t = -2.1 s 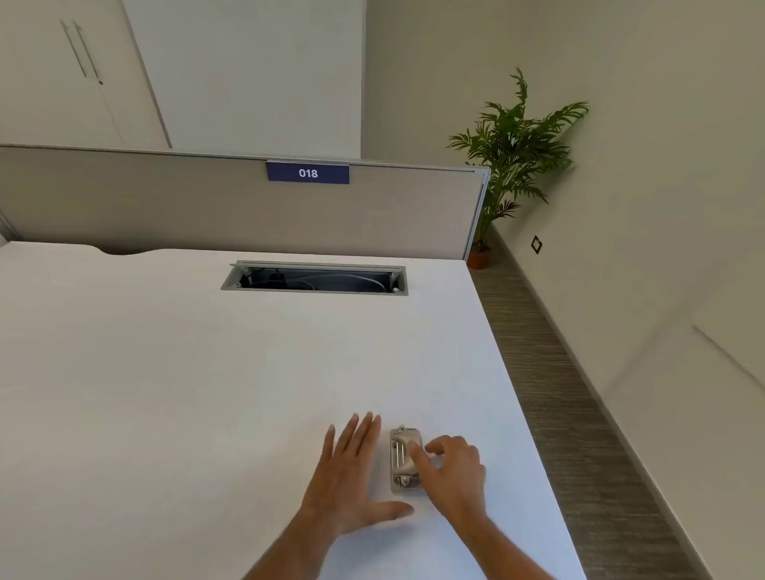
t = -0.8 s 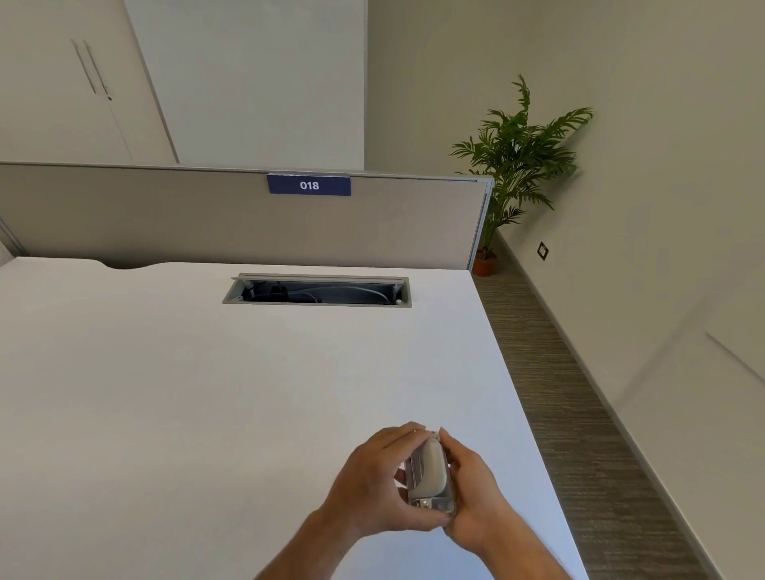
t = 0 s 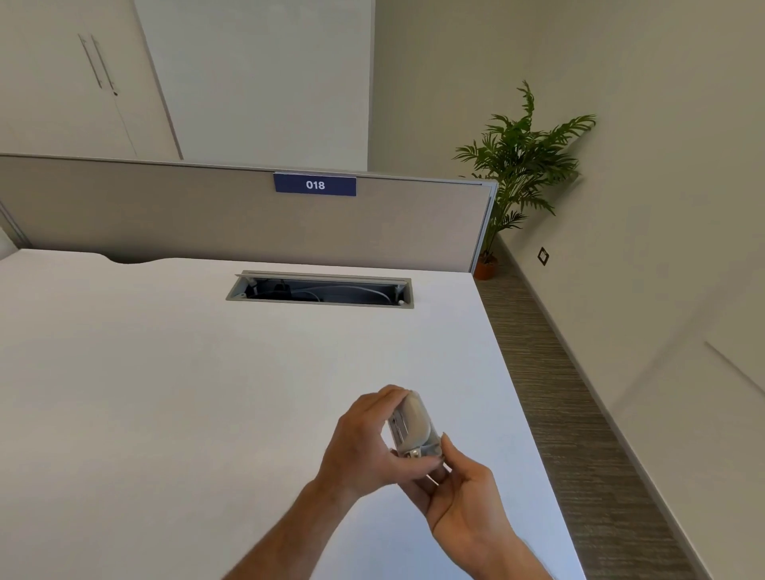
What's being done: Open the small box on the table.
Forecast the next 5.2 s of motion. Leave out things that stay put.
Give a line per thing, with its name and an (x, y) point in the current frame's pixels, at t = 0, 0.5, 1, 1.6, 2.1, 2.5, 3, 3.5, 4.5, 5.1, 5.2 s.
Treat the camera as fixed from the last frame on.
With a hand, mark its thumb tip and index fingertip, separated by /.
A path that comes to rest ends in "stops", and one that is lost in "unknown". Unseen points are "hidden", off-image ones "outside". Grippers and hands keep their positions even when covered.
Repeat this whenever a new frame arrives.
grey metal hole punch (box lid): (415, 426) (416, 430) (424, 450) (430, 462) (434, 465) (447, 434) (455, 420) (454, 416) (454, 423) (461, 426) (460, 426)
left hand: (440, 460)/(417, 400) (445, 464)/(419, 403) (450, 493)/(434, 415) (403, 418)/(417, 437) (406, 421)/(429, 431) (412, 431)/(414, 458) (431, 449)/(445, 461) (428, 447)/(445, 457) (474, 464)/(465, 380) (489, 473)/(474, 387) (489, 473)/(473, 388)
right hand: (435, 443)/(407, 445) (442, 438)/(405, 444) (430, 438)/(435, 447) (425, 461)/(441, 467) (430, 463)/(453, 474) (447, 425)/(441, 425) (454, 406)/(445, 405) (455, 400)/(446, 402) (454, 411)/(443, 409) (471, 394)/(433, 404) (466, 395)/(433, 405)

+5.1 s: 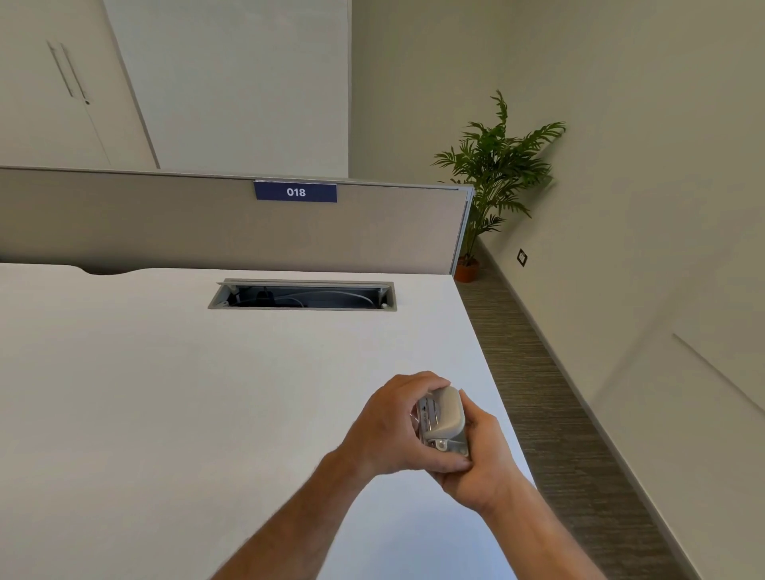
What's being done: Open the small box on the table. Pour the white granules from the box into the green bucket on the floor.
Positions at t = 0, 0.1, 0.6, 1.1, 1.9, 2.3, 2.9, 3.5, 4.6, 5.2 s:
grey metal hole punch (box lid): (442, 420) (442, 420) (442, 415) (422, 413) (371, 465) stops
translucent plastic tray: hidden hidden (455, 441) (451, 442) (474, 472) (476, 479) (551, 515) outside outside outside
white granules: hidden hidden hidden (447, 450) (470, 471) (470, 479) (555, 516) outside outside outside
left hand: (469, 462)/(452, 381) (469, 462)/(452, 382) (472, 455)/(451, 378) (448, 452)/(431, 377) (390, 512)/(381, 442) (390, 524)/(378, 434) (499, 485)/(473, 414) (685, 574)/(623, 475) outside/(540, 561) outside/(528, 560)
right hand: (450, 389)/(415, 400) (446, 390)/(415, 401) (453, 393)/(418, 402) (464, 409)/(425, 412) (486, 439)/(451, 439) (489, 445)/(452, 442) (571, 494)/(529, 479) outside/(729, 574) outside outside

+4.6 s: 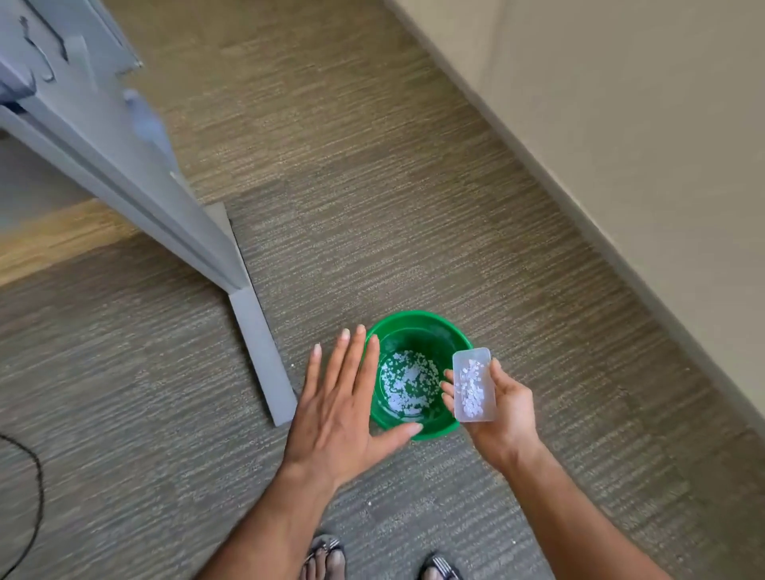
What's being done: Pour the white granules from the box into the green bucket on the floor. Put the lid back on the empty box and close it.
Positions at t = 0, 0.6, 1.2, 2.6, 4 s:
translucent plastic tray: (473, 385) (438, 358) (486, 364) hidden hidden
white granules: (472, 391) (410, 384) (410, 384) hidden hidden
left hand: (419, 425)/(370, 337) (406, 421)/(359, 341) (491, 457)/(400, 329) unknown
right hand: (490, 369)/(464, 368) (415, 359)/(455, 345) (511, 336)/(470, 320) unknown

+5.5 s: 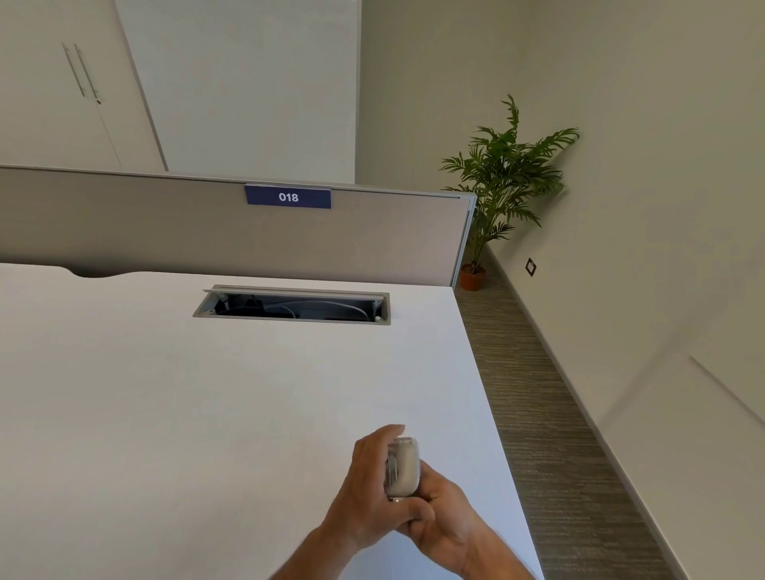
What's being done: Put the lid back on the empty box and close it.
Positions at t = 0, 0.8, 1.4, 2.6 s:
grey metal hole punch (box lid): (403, 469) (402, 485) (407, 498) (388, 513)
left hand: (436, 500)/(405, 429) (381, 449)/(394, 456) (394, 516)/(406, 476) (367, 496)/(337, 460)
right hand: (398, 481)/(380, 461) (409, 503)/(393, 465) (423, 511)/(408, 474) (393, 509)/(394, 518)

